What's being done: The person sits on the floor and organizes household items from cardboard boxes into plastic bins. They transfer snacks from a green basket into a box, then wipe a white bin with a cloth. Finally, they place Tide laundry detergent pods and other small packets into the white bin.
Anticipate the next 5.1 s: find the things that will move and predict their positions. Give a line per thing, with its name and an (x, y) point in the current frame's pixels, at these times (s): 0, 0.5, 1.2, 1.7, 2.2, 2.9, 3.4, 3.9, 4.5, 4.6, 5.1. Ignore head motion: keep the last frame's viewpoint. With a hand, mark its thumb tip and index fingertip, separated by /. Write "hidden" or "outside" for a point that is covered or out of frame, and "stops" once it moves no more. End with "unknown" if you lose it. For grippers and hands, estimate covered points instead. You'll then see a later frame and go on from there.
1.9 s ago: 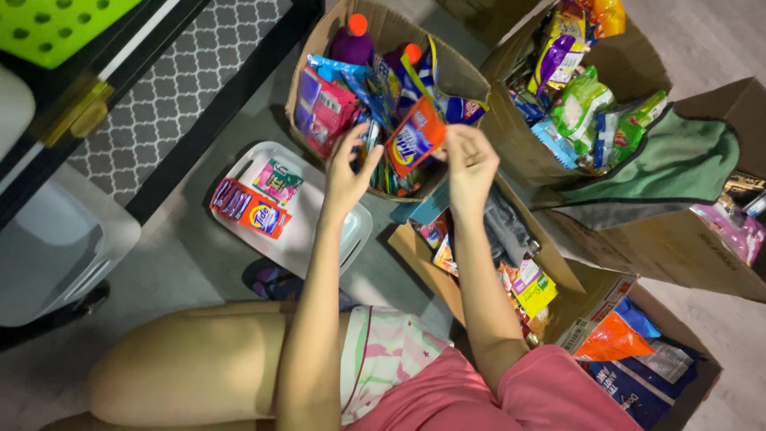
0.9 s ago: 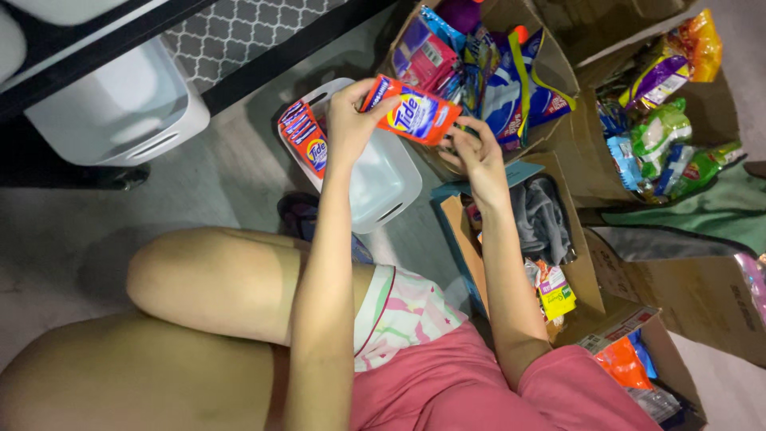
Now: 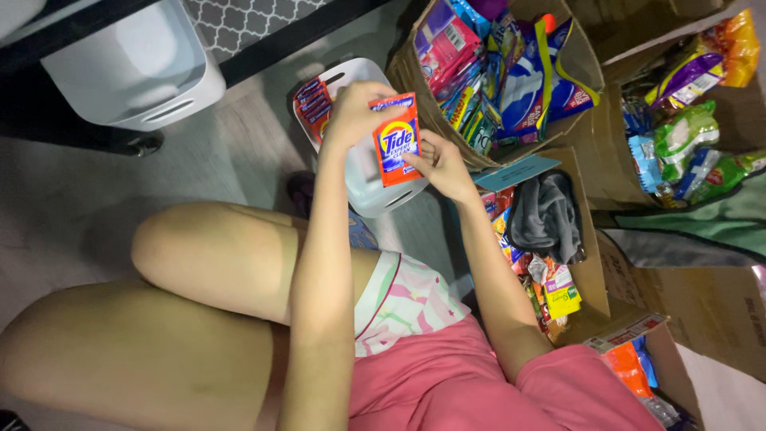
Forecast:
orange Tide detergent sachet: (396, 141) (386, 134) (351, 142) (329, 139) (326, 139) (329, 140) (345, 166) (354, 165) stops
left hand: (404, 109)/(398, 100) (379, 98)/(378, 94) (350, 130)/(347, 124) (300, 133)/(278, 125) (315, 141)/(308, 135) (306, 132)/(279, 120) (330, 103)/(318, 90) (456, 102)/(458, 87) (469, 155)/(472, 135) (466, 158)/(467, 134) (467, 158)/(462, 137)
right hand: (403, 157)/(403, 137) (396, 148)/(394, 131) (351, 151)/(352, 139) (335, 149)/(339, 124) (329, 153)/(336, 121) (331, 162)/(340, 122) (346, 147)/(350, 122) (502, 130)/(499, 120) (489, 131)/(484, 117) (482, 126)/(479, 115) (465, 114)/(464, 117)

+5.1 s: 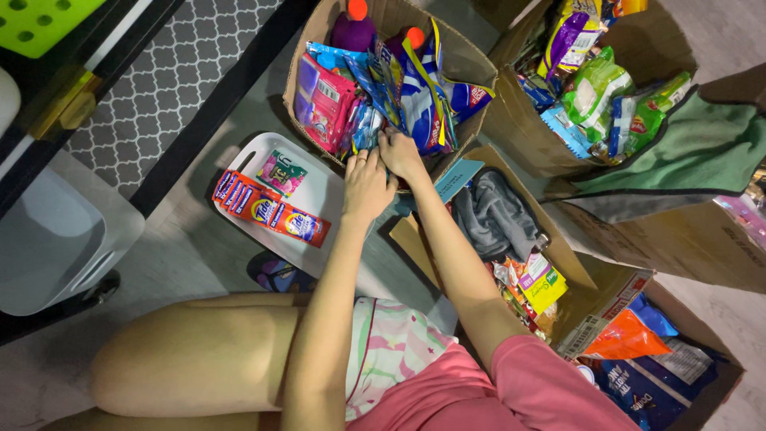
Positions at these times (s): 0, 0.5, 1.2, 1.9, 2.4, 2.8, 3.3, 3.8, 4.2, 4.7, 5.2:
orange Tide detergent sachet: hidden (398, 124) (384, 128) (378, 154) (348, 168) (332, 174) (323, 193) (308, 209) (305, 220) (257, 202) (263, 202)
stack of orange Tide sachets: (248, 200) (248, 200) (248, 200) (248, 200) (248, 200) (248, 200) (248, 200) (248, 200) (248, 200) (230, 187) (236, 187)
left hand: (394, 175)/(381, 157) (391, 172)/(384, 155) (357, 134)/(365, 118) (332, 138)/(346, 122) (342, 147)/(340, 130) (312, 137)/(324, 138) (287, 140)/(311, 143) (275, 177)/(277, 180) (280, 194)/(277, 197) (243, 205)/(221, 206) (261, 208)/(254, 209)
right hand: (380, 131)/(385, 131) (410, 145)/(403, 143) (467, 142)/(445, 119) (388, 164)/(384, 138) (365, 169)/(355, 146) (370, 160)/(332, 160) (326, 199)/(321, 170) (316, 209)/(312, 197) (301, 216)/(301, 209) (256, 209)/(258, 178) (264, 218)/(264, 180)

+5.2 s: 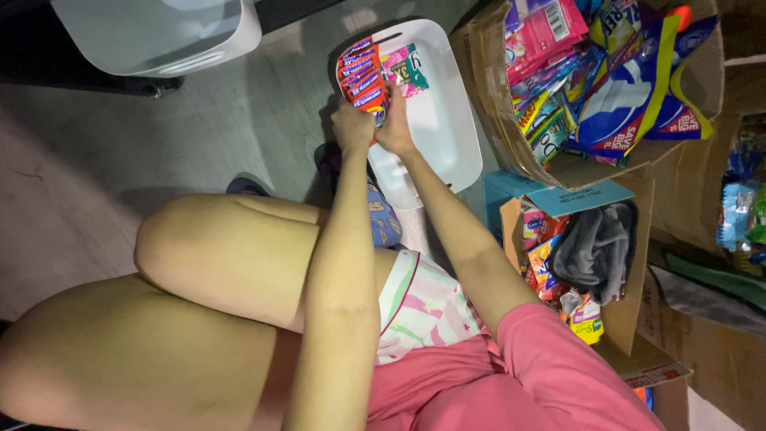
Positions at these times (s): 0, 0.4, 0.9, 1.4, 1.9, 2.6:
orange Tide detergent sachet: (372, 105) (369, 94) (370, 102) (372, 98) (398, 152) (445, 178)
stack of orange Tide sachets: (360, 72) (364, 64) (363, 68) (366, 67) (379, 59) (429, 111)
left hand: (361, 109)/(350, 103) (363, 106)/(346, 105) (360, 109)/(337, 100) (363, 103)/(328, 82) (388, 79)/(373, 48) (571, 123)/(588, 108)
right hand: (359, 121)/(384, 81) (354, 104)/(384, 60) (358, 117)/(388, 69) (361, 118)/(392, 71) (398, 114)/(414, 82) (603, 152)/(608, 134)

